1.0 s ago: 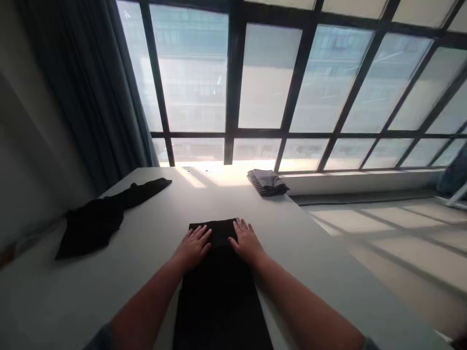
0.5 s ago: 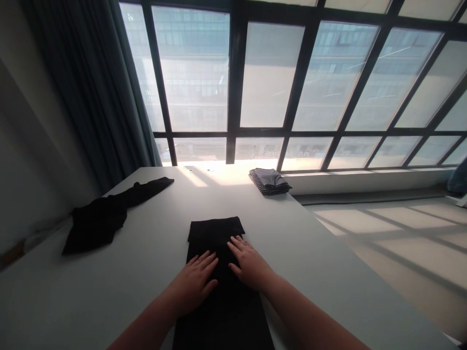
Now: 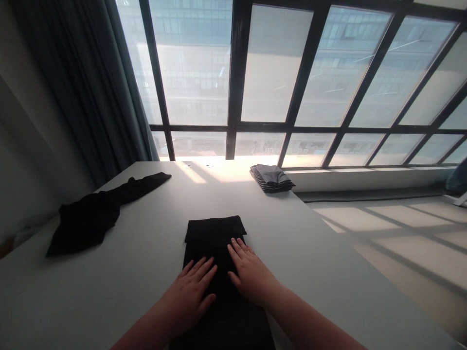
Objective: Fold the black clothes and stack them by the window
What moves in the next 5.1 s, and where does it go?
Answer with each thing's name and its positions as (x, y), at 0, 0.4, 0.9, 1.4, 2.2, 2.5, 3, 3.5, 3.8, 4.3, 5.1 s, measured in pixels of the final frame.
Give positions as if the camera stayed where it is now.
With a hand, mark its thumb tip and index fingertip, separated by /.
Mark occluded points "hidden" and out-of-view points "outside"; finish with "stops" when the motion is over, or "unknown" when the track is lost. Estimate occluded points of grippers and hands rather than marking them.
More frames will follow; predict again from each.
black folded garment: (220, 287) (220, 288) (220, 290) (216, 285) (215, 275) (214, 266) (217, 262) (222, 261) (221, 261) (220, 262) (225, 266)
left hand: (212, 296)/(220, 268) (214, 295)/(219, 268) (214, 305)/(219, 269) outside (205, 295)/(204, 289) (177, 288)/(198, 272) (187, 260)/(194, 252) (193, 242)/(194, 242) (189, 239)/(189, 240) (211, 253)/(210, 237) (221, 238)/(219, 232)
right hand: (230, 275)/(227, 245) (231, 274)/(227, 245) (226, 286)/(216, 259) (234, 276)/(222, 274) (255, 320)/(232, 286) (239, 266)/(238, 270) (241, 244)/(236, 239) (240, 236)/(240, 237) (244, 239)/(247, 236) (226, 252)/(228, 235) (236, 244)/(239, 229)

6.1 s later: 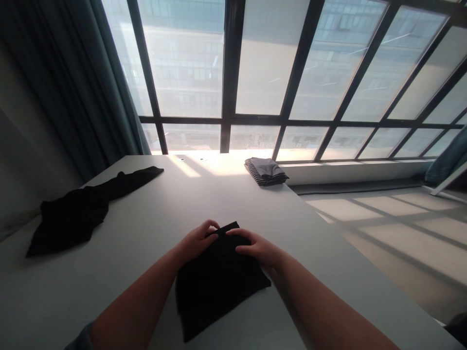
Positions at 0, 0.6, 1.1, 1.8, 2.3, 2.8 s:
left hand: (217, 236)/(219, 230) (216, 232)/(214, 242) (216, 232)/(213, 242) (215, 236)/(210, 246) (214, 234)/(211, 244) (210, 230)/(206, 243)
right hand: (236, 250)/(227, 233) (238, 260)/(230, 251) (239, 266)/(227, 251) (241, 273)/(224, 249) (239, 266)/(223, 248) (246, 259)/(230, 241)

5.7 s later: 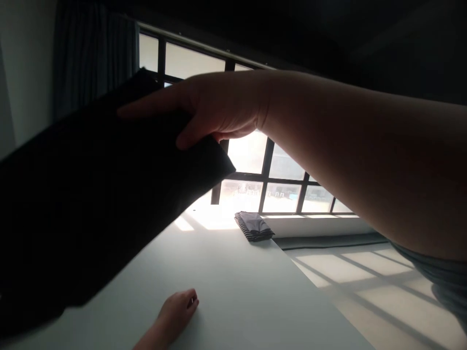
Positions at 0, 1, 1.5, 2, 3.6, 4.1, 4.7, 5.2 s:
black folded garment: (102, 199) (240, 217) (257, 219) stops
black long-sleeved garment: (65, 270) (65, 270) (65, 270) (65, 270) hidden (76, 270) (163, 282) (163, 283)

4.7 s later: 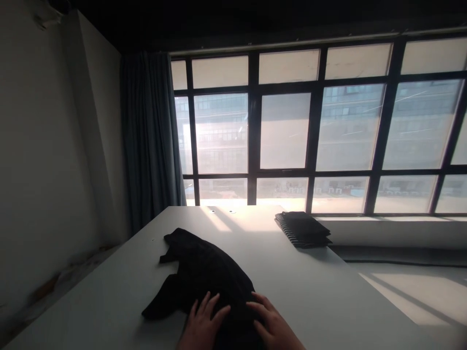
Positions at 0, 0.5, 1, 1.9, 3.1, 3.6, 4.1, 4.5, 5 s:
black long-sleeved garment: (204, 280) (204, 281) (206, 284) (210, 290) (208, 292) (210, 290) (212, 287) (212, 291) (210, 290)
left hand: (221, 344)/(230, 310) (229, 345)/(229, 328) (213, 309)/(219, 309) (214, 306)/(212, 304) (225, 333)/(236, 318) (223, 320)/(228, 325) (220, 313)/(225, 314) (216, 304)/(216, 304) (218, 295)/(223, 299)
right hand: (254, 326)/(244, 305) (255, 324)/(247, 295) (272, 294)/(255, 296) (258, 304)/(261, 276) (244, 327)/(244, 336) (247, 334)/(243, 326) (260, 343)/(262, 337) outside/(247, 347) (243, 342)/(242, 335)

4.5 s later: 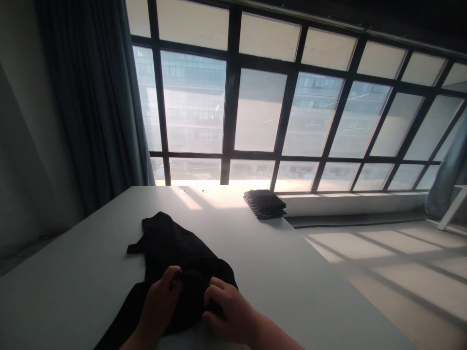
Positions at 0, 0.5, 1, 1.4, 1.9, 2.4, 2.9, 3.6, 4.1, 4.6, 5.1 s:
left hand: (181, 276)/(182, 276) (182, 268)/(189, 271) (184, 271)/(185, 276) (196, 284)/(189, 274) (190, 289)/(196, 268) (191, 293)/(202, 282) (181, 273)/(188, 267) (191, 300)/(198, 293) (182, 280)/(182, 280) (175, 274)/(180, 271) (167, 286)/(170, 287)
right hand: (210, 313)/(209, 307) (206, 303)/(205, 297) (203, 313)/(198, 304) (226, 284)/(218, 274) (222, 271)/(215, 276) (226, 274)/(226, 284) (207, 316)/(213, 292) (230, 277)/(223, 278) (231, 288)/(235, 286) (228, 293)/(224, 285) (226, 306)/(229, 304)

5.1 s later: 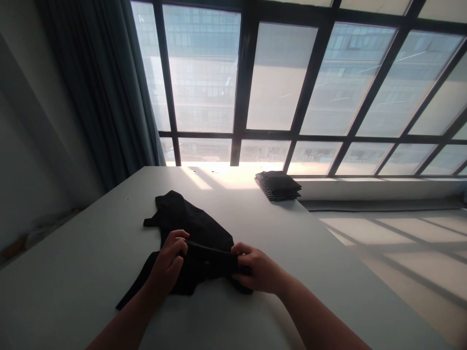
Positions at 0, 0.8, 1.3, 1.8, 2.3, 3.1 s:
black long-sleeved garment: (191, 240) (193, 240) (189, 241) (190, 249) (194, 248) (197, 258)
left hand: (180, 257)/(183, 258) (191, 249)/(188, 251) (208, 267)/(218, 253) (216, 287)/(213, 292) (198, 267)/(203, 265) (173, 263)/(169, 272)
right hand: (237, 278)/(240, 277) (241, 270)/(240, 263) (233, 277)/(239, 272) (232, 285)/(237, 278) (239, 274)/(254, 266) (255, 264)/(265, 257)

